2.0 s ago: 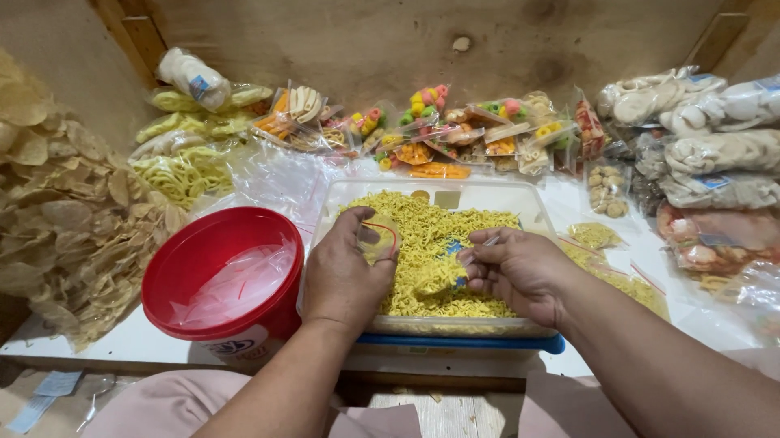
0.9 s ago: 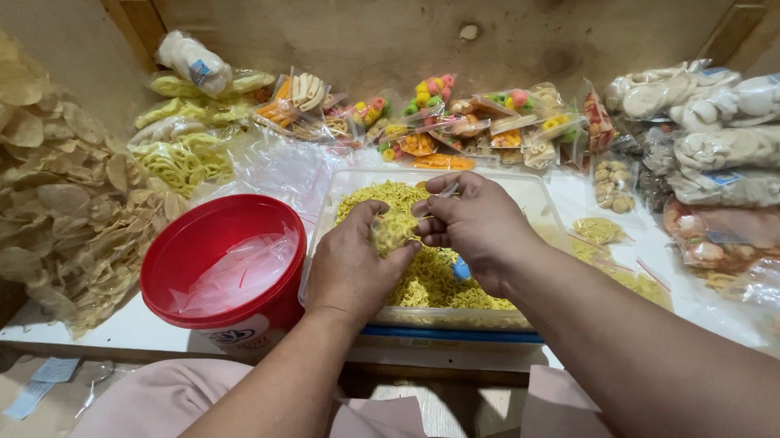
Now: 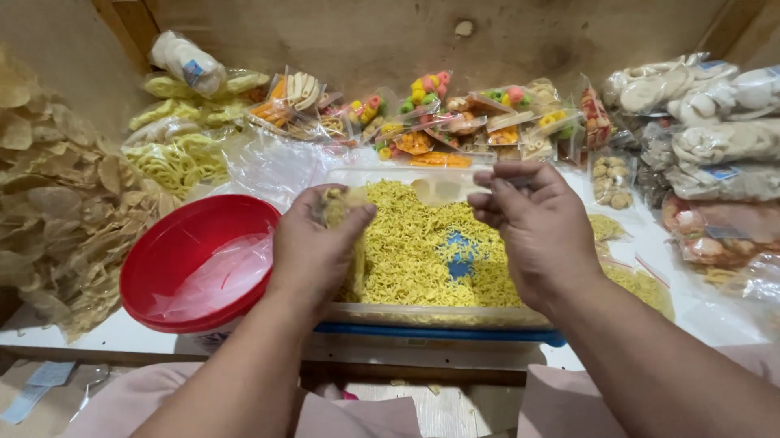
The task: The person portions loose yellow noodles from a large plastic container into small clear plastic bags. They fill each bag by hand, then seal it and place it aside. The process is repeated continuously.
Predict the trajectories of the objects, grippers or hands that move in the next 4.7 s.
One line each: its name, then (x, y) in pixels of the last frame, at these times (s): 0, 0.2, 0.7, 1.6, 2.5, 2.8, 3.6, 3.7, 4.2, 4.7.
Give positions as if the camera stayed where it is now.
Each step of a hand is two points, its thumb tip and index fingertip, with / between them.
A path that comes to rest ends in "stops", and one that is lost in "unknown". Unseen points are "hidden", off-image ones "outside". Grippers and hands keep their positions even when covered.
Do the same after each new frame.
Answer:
clear plastic spoon: (453, 190) (465, 224) (448, 263) (424, 199) hidden hidden hidden hidden hidden hidden
small clear zip bag of noodles: (346, 231) (347, 232) (365, 230) (380, 236) (409, 251) (426, 247) (422, 248) (435, 242) (438, 247) (434, 252)
left hand: (372, 209)/(351, 196) (367, 203)/(345, 189) (400, 241)/(355, 185) (408, 250)/(373, 190) (404, 192)/(408, 193) (408, 220)/(406, 213) (383, 220)/(392, 219) (415, 228)/(424, 227) (424, 228)/(427, 221) (416, 231)/(422, 228)
right hand: (491, 182)/(496, 169) (491, 211)/(485, 204) (467, 243)/(461, 233) (453, 179)/(455, 168) (419, 262)/(414, 249) (446, 228)/(440, 218) (463, 216)/(451, 213) (454, 225)/(443, 222) (468, 216)/(458, 213) (461, 225)/(453, 223)

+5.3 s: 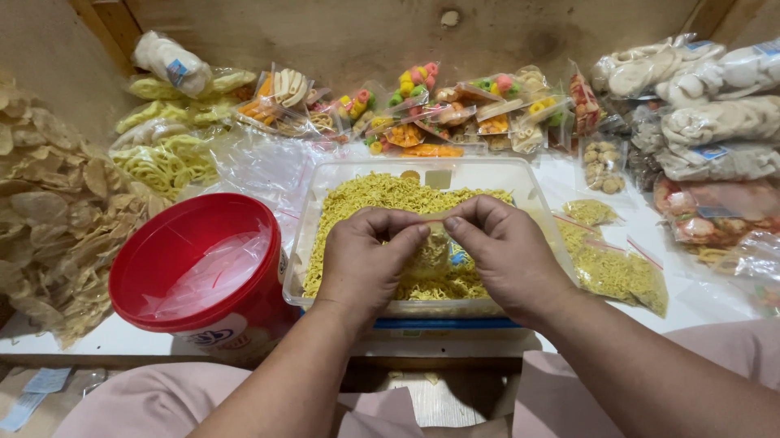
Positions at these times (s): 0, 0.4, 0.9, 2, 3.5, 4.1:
small clear zip bag of noodles: (429, 249) (428, 251) (435, 250) (418, 236) (430, 241) (495, 179)
left hand: (427, 235)/(427, 222) (421, 233)/(423, 223) (433, 239)/(434, 226) (387, 198)/(391, 203) (429, 206)/(415, 219) (417, 197)/(398, 199)
right hand: (450, 219)/(439, 222) (445, 224)/(436, 224) (448, 220)/(438, 223) (409, 237)/(428, 254) (438, 232)/(450, 244) (512, 166)/(508, 194)

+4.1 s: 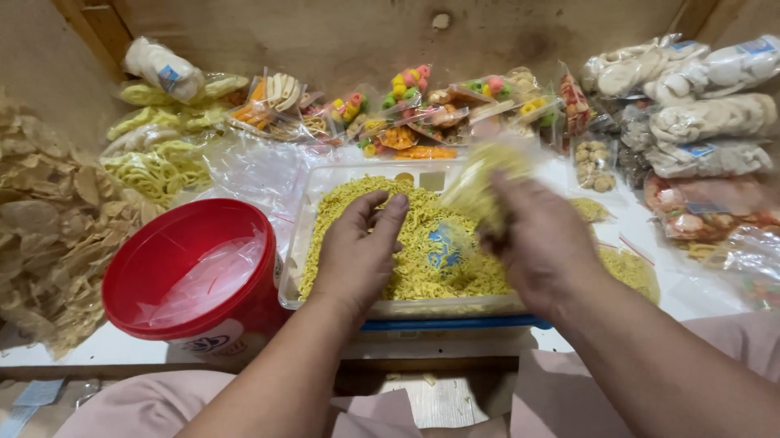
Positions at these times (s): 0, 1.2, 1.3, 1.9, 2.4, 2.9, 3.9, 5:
clear plastic spoon: (469, 247) (469, 247) (469, 247) (437, 241) (472, 263) stops
small clear zip bag of noodles: (485, 180) (533, 185) stops
small clear zip bag: hidden hidden (246, 256) (262, 168) (418, 237) (422, 248) stops
small clear zip bag of noodles: (562, 238) (562, 238) (562, 238) (562, 238) (562, 238) (566, 222) (569, 219) (560, 223)
left hand: (408, 198)/(389, 201) (238, 278)/(231, 260) (231, 268)/(233, 255) (242, 180)/(243, 152) (389, 227)/(397, 212) (395, 239)/(401, 227) stops
right hand: (500, 167)/(497, 195) (456, 252)/(438, 243) (470, 253)/(451, 241) (464, 257)/(449, 241) (583, 200)/(576, 183) (523, 232)/(521, 213) (545, 249)/(541, 234) (598, 257)/(601, 255)

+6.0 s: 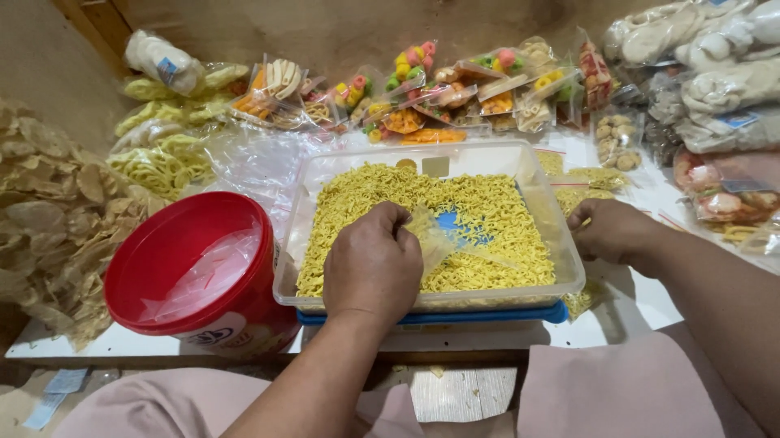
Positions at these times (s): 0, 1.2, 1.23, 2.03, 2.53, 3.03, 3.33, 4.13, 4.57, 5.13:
small clear zip bag of noodles: (597, 178) (597, 178) (597, 178) (597, 178) (597, 178) (597, 178) (597, 178) (570, 177) (648, 127) (647, 206)
small clear zip bag of noodles: hidden hidden hidden hidden (645, 238) (653, 218) (636, 214) (628, 194) stops
small clear zip bag of noodles: (591, 240) (631, 235) (629, 235) (608, 207) stops
right hand: (571, 246)/(571, 237) (633, 241)/(651, 204) (623, 241)/(646, 202) (609, 207)/(602, 193) (663, 231)/(650, 208) (671, 201)/(678, 211) (647, 213)/(639, 199) (545, 173)/(584, 200) (667, 134)/(661, 120) (657, 206)/(655, 201)

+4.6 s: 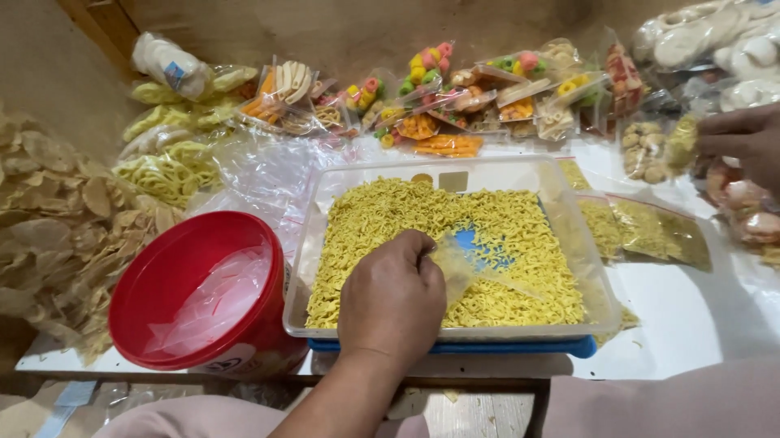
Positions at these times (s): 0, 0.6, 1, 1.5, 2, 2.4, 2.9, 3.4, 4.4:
small clear zip bag of noodles: (572, 174) (572, 174) (572, 178) (578, 135) (713, 219) (687, 231) (727, 251) stops
small clear zip bag: (452, 268) (452, 268) (449, 268) (452, 266) (450, 264) (449, 269) (447, 269) (448, 266) (429, 243)
small clear zip bag of noodles: (681, 142) (678, 228) (676, 231) stops
small clear zip bag of noodles: (620, 322) (620, 322) (620, 322) (620, 322) (620, 322) (620, 322) (609, 332) (596, 225) (602, 235)
left hand: (426, 263)/(433, 251) (424, 262)/(431, 250) (423, 264)/(433, 254) (425, 264)/(434, 251) (422, 264)/(432, 255) (420, 267)/(430, 255) (420, 267)/(430, 255) (421, 265)/(431, 255) (402, 230)/(413, 240)
right hand: (699, 146)/(693, 131) (687, 225)/(684, 218) (553, 181)/(554, 172) (583, 158)/(595, 158) (699, 221)/(699, 214) (704, 251)/(698, 238) (598, 330)/(613, 326) (587, 232)/(589, 245) (594, 174)/(581, 159)

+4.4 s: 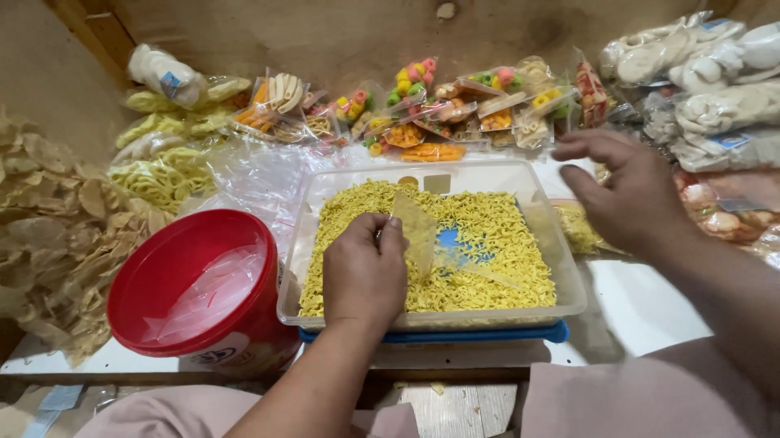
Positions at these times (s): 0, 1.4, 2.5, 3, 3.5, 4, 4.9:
clear plastic spoon: (480, 270) hidden hidden hidden hidden (458, 260) (435, 256)
small clear zip bag: (416, 235) (425, 256) (414, 266) (420, 262) (409, 249) (377, 245) (393, 255)
left hand: (391, 222)/(401, 233) (419, 245)/(420, 249) (404, 277)/(421, 276) (419, 282)/(426, 226) (415, 262)/(405, 237) (398, 249)/(377, 229) (410, 268)/(396, 245)
right hand: (561, 172)/(550, 159) (432, 242)/(421, 232) (416, 270)/(408, 276) (421, 265)/(419, 288) (436, 247)/(425, 239) (468, 246)/(460, 247) (441, 258)/(432, 262)

